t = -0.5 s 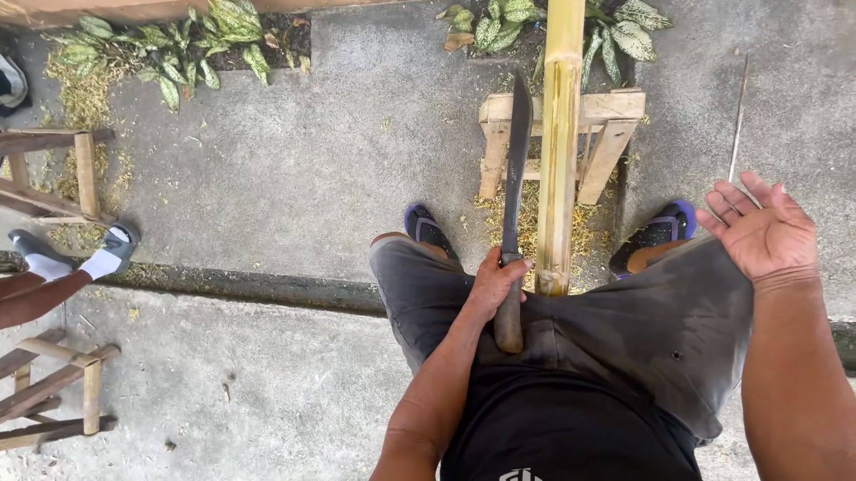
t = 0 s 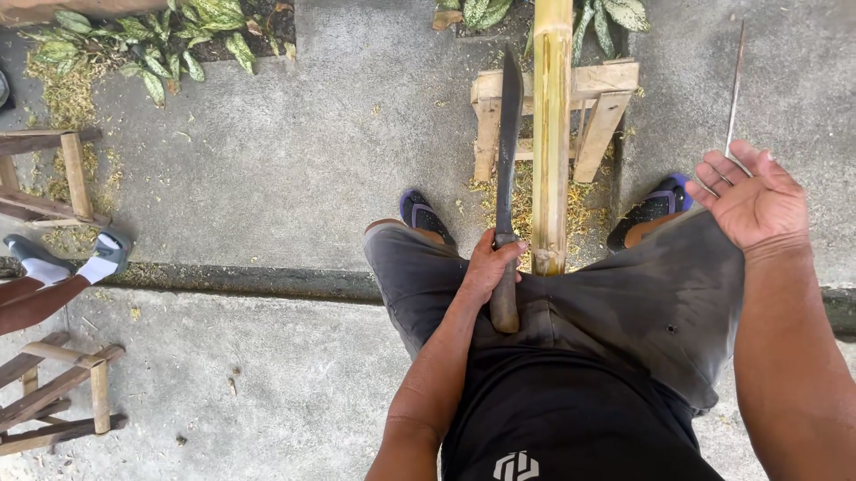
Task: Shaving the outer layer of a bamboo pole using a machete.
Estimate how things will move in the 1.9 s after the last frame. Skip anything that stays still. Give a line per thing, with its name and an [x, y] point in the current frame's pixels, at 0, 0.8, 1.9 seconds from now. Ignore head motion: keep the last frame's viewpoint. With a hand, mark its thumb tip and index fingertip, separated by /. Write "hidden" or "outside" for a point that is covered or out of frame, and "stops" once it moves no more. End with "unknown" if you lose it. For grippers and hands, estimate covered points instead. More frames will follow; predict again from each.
machete with dark blade and wooden handle: [506, 190] [505, 184] [541, 197]
left hand: [525, 245]/[511, 234] [524, 241]/[512, 235] [510, 212]/[490, 221]
right hand: [768, 151]/[735, 150] [730, 154]/[712, 150] [595, 204]/[603, 169]

